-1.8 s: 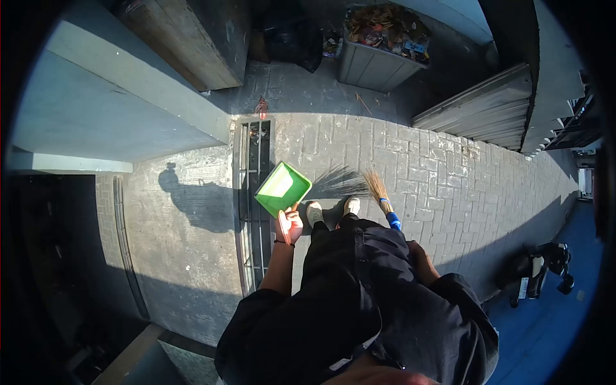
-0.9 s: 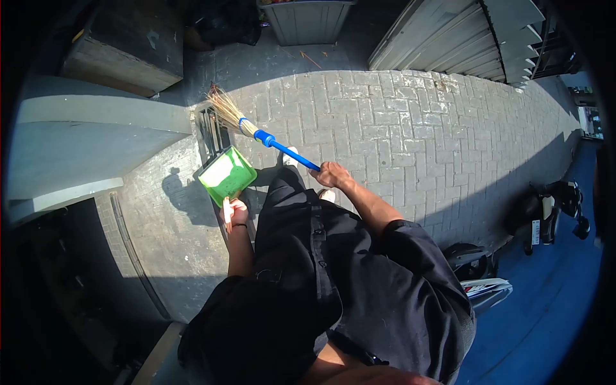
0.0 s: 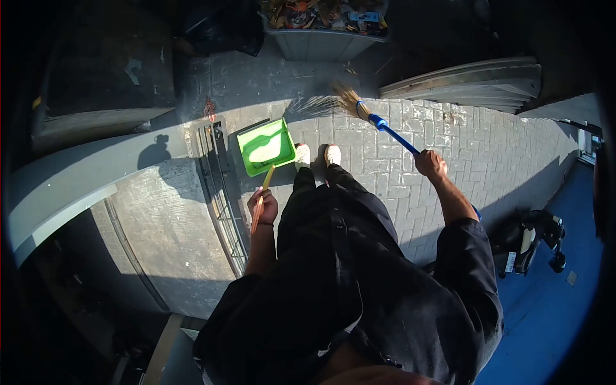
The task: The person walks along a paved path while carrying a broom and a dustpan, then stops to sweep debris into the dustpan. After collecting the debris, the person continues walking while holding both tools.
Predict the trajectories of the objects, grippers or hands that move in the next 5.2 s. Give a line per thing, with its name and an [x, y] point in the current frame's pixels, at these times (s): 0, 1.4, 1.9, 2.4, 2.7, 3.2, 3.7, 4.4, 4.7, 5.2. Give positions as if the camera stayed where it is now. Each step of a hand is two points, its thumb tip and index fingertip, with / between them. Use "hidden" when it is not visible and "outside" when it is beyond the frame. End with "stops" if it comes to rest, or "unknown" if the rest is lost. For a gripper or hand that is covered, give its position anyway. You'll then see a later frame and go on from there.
green dustpan with orange handle: [267, 148] [254, 166] [262, 167] [251, 179] [223, 204] [177, 219] [159, 200] [280, 223] [375, 244] [470, 227]
straw broom with blue handle: [390, 132] [339, 100] [418, 82] [403, 101] [309, 125] [188, 133] [237, 104] [347, 251] [386, 276] [426, 278]
small red wrapper: [210, 109] [210, 109] [210, 109] [210, 109] [210, 109] [169, 123] [187, 101] [259, 69] stops
left hand: [258, 189]/[258, 191] [255, 204]/[256, 207] [265, 206]/[267, 208] [256, 216]/[258, 218] [240, 240]/[242, 240] [188, 247]/[191, 246] [171, 223]/[173, 224] [263, 234]/[263, 238] [353, 246]/[354, 249] [458, 232]/[456, 232]
right hand: [414, 153]/[422, 159] [376, 110]/[377, 102] [425, 93]/[427, 96] [424, 94]/[424, 89] [339, 106]/[346, 95] [215, 131]/[221, 132] [274, 130]/[290, 124] [340, 281]/[339, 288] [357, 291]/[354, 298] [408, 287]/[407, 291]

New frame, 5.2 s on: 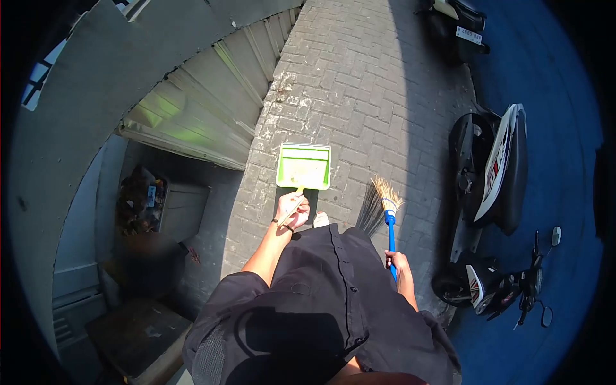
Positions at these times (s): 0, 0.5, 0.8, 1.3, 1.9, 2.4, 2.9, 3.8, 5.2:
green dustpan with orange handle: [303, 167] [332, 61] [341, 12] outside outside outside outside outside outside
straw broom with blue handle: [390, 221] [407, 100] [399, 28] outside outside outside outside outside outside
left hand: [300, 192]/[298, 195] [328, 72]/[331, 74] [331, 20]/[331, 21] [319, 3]/[319, 3] outside outside outside outside outside
right hand: [385, 252]/[388, 256] [408, 125]/[411, 131] [402, 34]/[404, 38] outside outside outside outside outside outside

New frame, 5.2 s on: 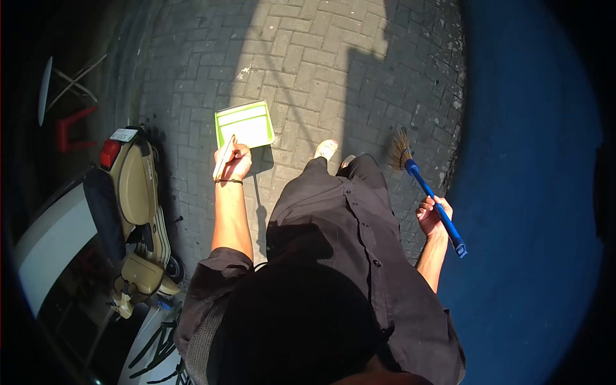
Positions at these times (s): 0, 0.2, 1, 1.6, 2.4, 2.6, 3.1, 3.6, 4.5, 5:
green dustpan with orange handle: [244, 127] [267, 29] hidden hidden hidden hidden hidden hidden hidden hidden
straw broom with blue handle: [422, 182] [429, 113] hidden hidden hidden hidden hidden hidden hidden hidden
left hand: [231, 140]/[229, 145] [231, 56]/[229, 59] unknown
right hand: [438, 197]/[435, 200] [441, 124]/[440, 128] unknown

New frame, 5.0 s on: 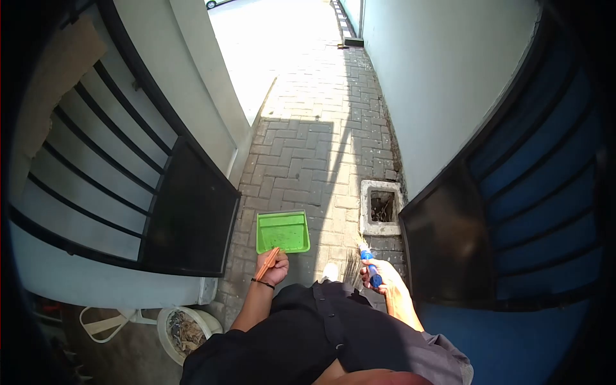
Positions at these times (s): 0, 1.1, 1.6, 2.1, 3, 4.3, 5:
green dustpan with orange handle: [282, 233] [307, 26] [292, 19] [284, 14] [268, 6] outside outside
straw broom with blue handle: [369, 262] [334, 33] [315, 18] [310, 16] [286, 2] outside outside
left hand: [275, 250]/[277, 251] [303, 34]/[302, 34] [291, 25]/[290, 25] [282, 17]/[282, 17] [268, 7]/[268, 7] outside outside
right hand: [367, 261]/[369, 265] [335, 34]/[336, 35] [318, 19]/[318, 20] [311, 16]/[311, 17] [288, 1]/[288, 2] outside outside

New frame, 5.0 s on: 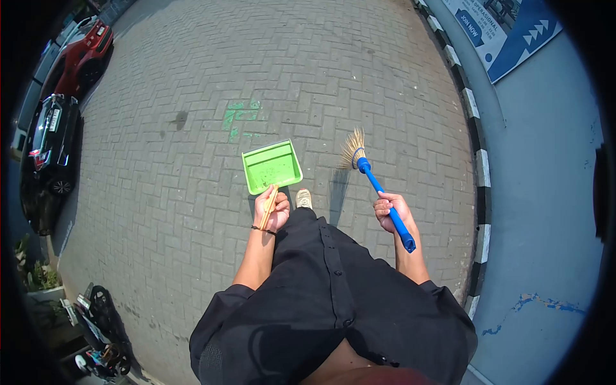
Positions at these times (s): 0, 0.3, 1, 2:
green dustpan with orange handle: [271, 167] [291, 68] outside outside
straw broom with blue handle: [375, 185] [384, 130] outside outside
left hand: [271, 186]/[279, 186] [287, 79]/[289, 80] outside outside
right hand: [381, 192]/[385, 198] [383, 125]/[388, 130] outside outside

